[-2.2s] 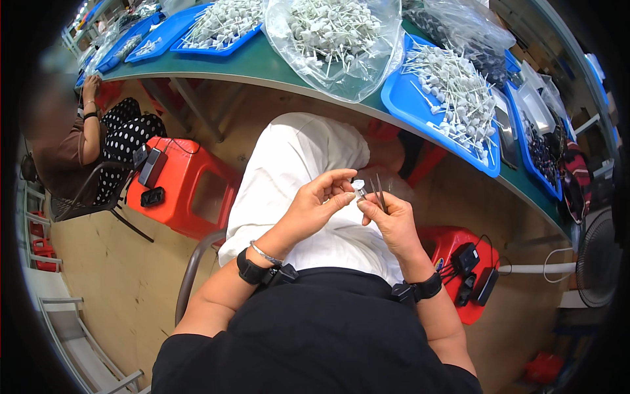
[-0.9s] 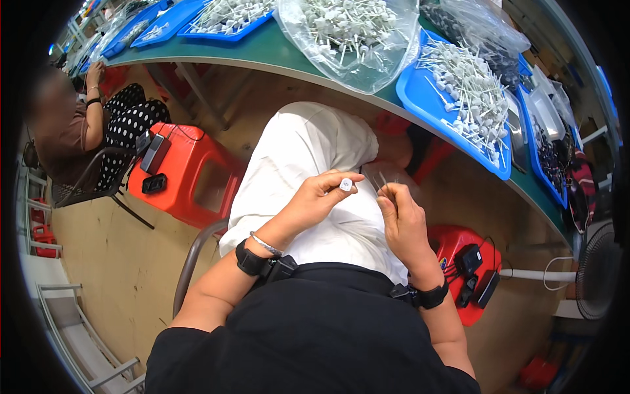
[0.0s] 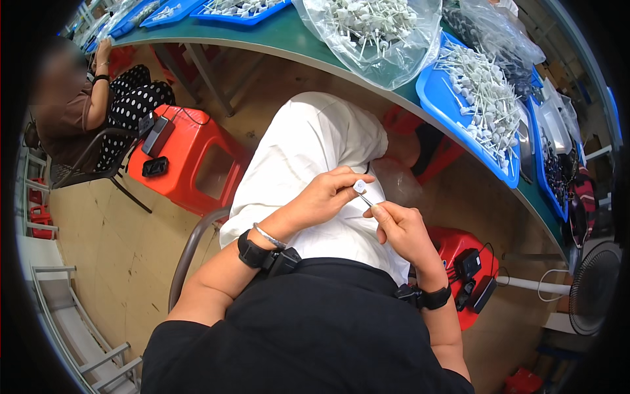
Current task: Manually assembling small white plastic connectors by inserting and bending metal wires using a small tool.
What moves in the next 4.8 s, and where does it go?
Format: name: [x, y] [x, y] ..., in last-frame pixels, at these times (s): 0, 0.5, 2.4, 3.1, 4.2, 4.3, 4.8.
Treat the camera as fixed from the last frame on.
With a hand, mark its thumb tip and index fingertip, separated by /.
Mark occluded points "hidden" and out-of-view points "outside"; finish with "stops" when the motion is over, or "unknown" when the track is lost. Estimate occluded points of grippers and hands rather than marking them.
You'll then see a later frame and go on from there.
metal tweezers: [369, 203] [372, 202] [382, 192] [374, 198] stops
right hand: [376, 207]/[368, 216] [379, 204]/[366, 219] [388, 197]/[384, 192] [380, 203]/[367, 214] [377, 205]/[367, 219] [377, 205]/[367, 218] [376, 205]/[368, 214]

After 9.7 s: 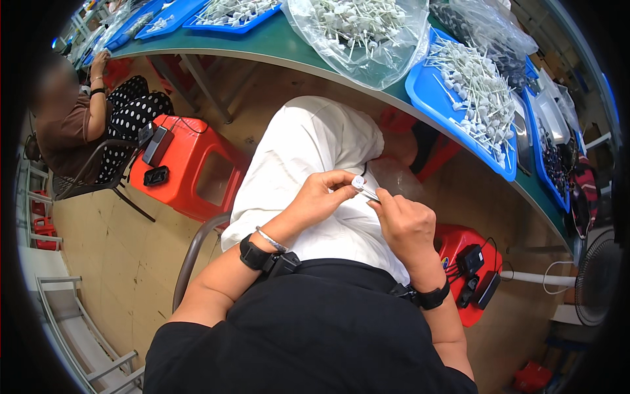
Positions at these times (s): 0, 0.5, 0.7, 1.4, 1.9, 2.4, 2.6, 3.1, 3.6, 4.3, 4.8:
right hand: [373, 204]/[383, 193] [368, 207]/[375, 209] [368, 206]/[373, 209] [367, 204]/[358, 219] [370, 202]/[359, 219] [369, 203]/[358, 221] [368, 204]/[358, 223] [370, 203]/[359, 224] [370, 203]/[361, 226] [368, 204]/[360, 223] [371, 205]/[368, 211]

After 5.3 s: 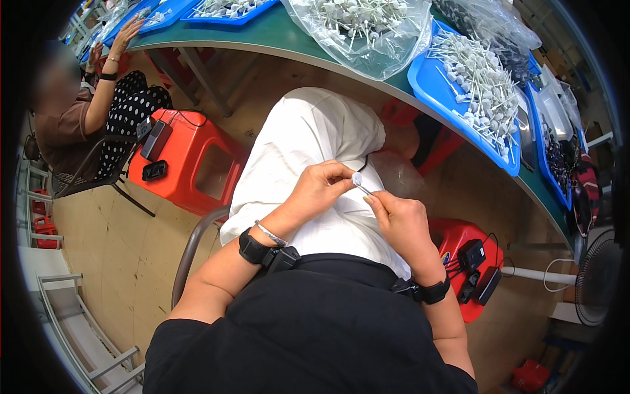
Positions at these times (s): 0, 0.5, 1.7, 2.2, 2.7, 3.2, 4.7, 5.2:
right hand: [368, 198]/[375, 204] [368, 198]/[378, 202] [371, 199]/[363, 209] [371, 199]/[377, 202] [372, 199]/[371, 200] [367, 197]/[355, 214] [368, 196]/[376, 202] [368, 196]/[377, 202]

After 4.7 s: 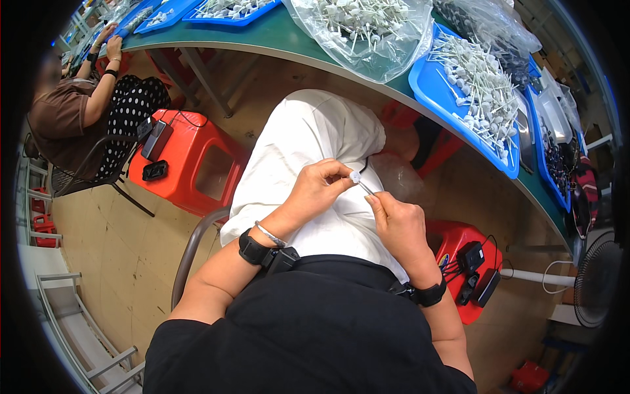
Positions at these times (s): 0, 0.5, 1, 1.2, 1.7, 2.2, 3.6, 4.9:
right hand: [369, 198]/[377, 204] [369, 198]/[377, 204] [369, 198]/[377, 204] [369, 198]/[377, 204] [367, 198]/[361, 210] [369, 198]/[366, 207] [368, 200]/[371, 202] [367, 198]/[371, 195]

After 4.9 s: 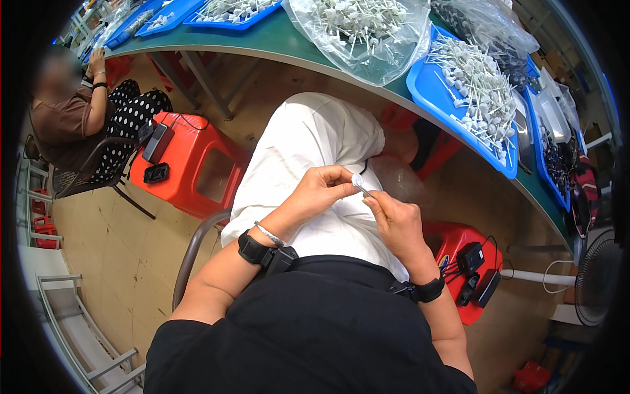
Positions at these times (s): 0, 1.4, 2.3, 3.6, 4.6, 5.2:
right hand: [366, 200]/[370, 197] [368, 202]/[380, 195] [362, 206]/[375, 207] [370, 201]/[385, 206] [365, 204]/[378, 213] [367, 203]/[381, 204]

